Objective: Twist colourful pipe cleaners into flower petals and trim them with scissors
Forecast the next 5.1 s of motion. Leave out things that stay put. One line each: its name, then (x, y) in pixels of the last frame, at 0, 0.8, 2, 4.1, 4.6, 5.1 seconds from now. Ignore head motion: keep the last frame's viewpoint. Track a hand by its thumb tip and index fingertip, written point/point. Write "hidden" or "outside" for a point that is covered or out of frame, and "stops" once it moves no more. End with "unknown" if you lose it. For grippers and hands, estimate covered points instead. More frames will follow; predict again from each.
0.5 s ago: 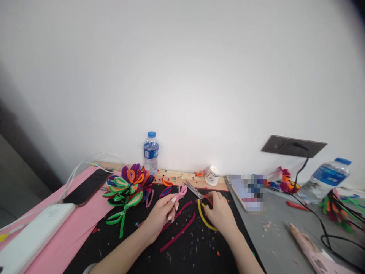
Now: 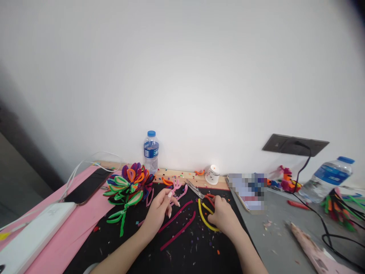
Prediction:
red-handled scissors: (204, 196) (188, 202) (186, 207) hidden (187, 225) (197, 217)
yellow pipe cleaner: (203, 218) (200, 230) (198, 238) hidden (215, 239) (218, 233)
small pink pipe cleaner petal: (176, 186) (167, 182) (177, 189) (178, 204) (175, 208) (174, 211)
left hand: (173, 192)/(175, 196) (163, 187)/(166, 194) (173, 195)/(175, 201) (180, 209)/(177, 217) (178, 214)/(177, 220) (174, 212)/(171, 223)
right hand: (214, 216)/(213, 205) (193, 221)/(198, 218) (195, 220)/(196, 225) unknown

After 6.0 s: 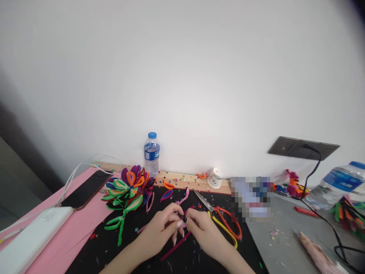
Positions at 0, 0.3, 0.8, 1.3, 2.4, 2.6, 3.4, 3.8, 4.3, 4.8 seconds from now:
small pink pipe cleaner petal: (182, 221) (189, 215) (187, 223) (184, 222) (186, 224) (186, 223) (188, 224) stops
left hand: (182, 220)/(184, 218) (170, 204)/(173, 203) (174, 216)/(175, 217) (181, 220)/(182, 217) (186, 221)/(185, 236) (187, 219)/(183, 235) (181, 223)/(182, 231) (181, 223)/(181, 231) (184, 225)/(183, 231) (183, 225)/(183, 231)
right hand: (188, 217)/(191, 230) (196, 213)/(196, 221) (201, 207)/(198, 209) (187, 228)/(189, 224) (189, 216)/(191, 224) (189, 216)/(191, 226) (190, 215)/(192, 231) (190, 219)/(196, 233) (189, 219)/(195, 229) (189, 219)/(196, 229)

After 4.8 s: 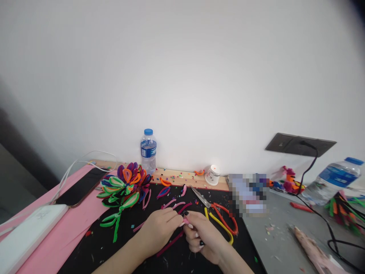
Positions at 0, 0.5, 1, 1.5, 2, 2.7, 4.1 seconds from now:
left hand: (179, 221)/(180, 227) (184, 217)/(178, 232) (185, 222)/(184, 228) (184, 217)/(178, 232) (184, 222)/(187, 223) (184, 222)/(181, 233) (187, 215)/(181, 227)

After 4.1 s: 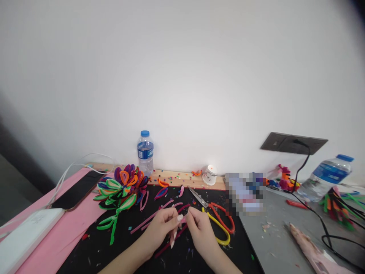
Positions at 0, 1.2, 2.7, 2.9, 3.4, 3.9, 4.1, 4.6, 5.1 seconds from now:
long pink pipe cleaner: (153, 215) (153, 215) (153, 215) (153, 215) (153, 215) (168, 203) (168, 202) (169, 201) hidden
dark magenta pipe cleaner: (181, 209) (181, 209) (181, 209) (181, 209) (181, 209) (177, 206) (174, 202) (175, 201) (175, 206)
dark magenta pipe cleaner: (166, 247) (166, 247) (166, 247) (166, 247) (172, 241) (180, 251) (186, 246) (186, 248) (198, 254)
left hand: (184, 214)/(178, 227) (183, 219)/(177, 231) (177, 210)/(175, 222) (164, 202)/(167, 206) (165, 212)/(165, 212) (164, 216)/(166, 219) (164, 213)/(166, 216) (166, 210)/(169, 211) (169, 212)/(172, 212)
right hand: (187, 212)/(193, 225) (187, 218)/(191, 230) (189, 210)/(189, 221) (191, 208)/(192, 218) (191, 210)/(189, 215) (200, 220)/(189, 215) (200, 215)/(191, 210) (196, 210)/(192, 206) (201, 218)/(194, 210)

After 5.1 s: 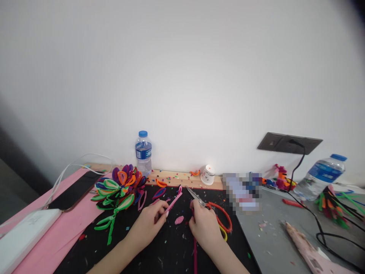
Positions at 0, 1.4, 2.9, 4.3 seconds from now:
long pink pipe cleaner: (172, 204) (185, 213) (165, 207) (180, 197)
long pink pipe cleaner: hidden (163, 206) (166, 204) (155, 203)
dark magenta pipe cleaner: (173, 205) (164, 243) (182, 222) (178, 221)
dark magenta pipe cleaner: (195, 253) (192, 230) (192, 230) (183, 222)
left hand: (167, 212)/(169, 212) (175, 223)/(176, 227) (150, 218)/(160, 212) (159, 212)/(170, 201)
right hand: (198, 217)/(192, 209) (191, 202)/(192, 204) (192, 199)/(195, 206) (187, 214)/(184, 208)

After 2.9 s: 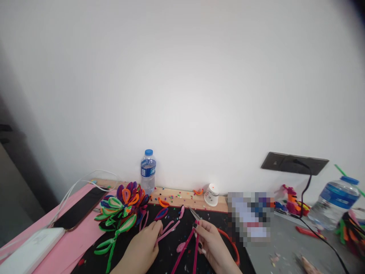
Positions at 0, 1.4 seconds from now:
long pink pipe cleaner: (167, 232) (175, 225)
long pink pipe cleaner: (167, 227) (156, 225)
dark magenta pipe cleaner: (196, 256) (184, 249)
left hand: (151, 243)/(161, 237) (160, 237)/(171, 224)
right hand: (194, 223)/(197, 232) (189, 240)/(186, 233)

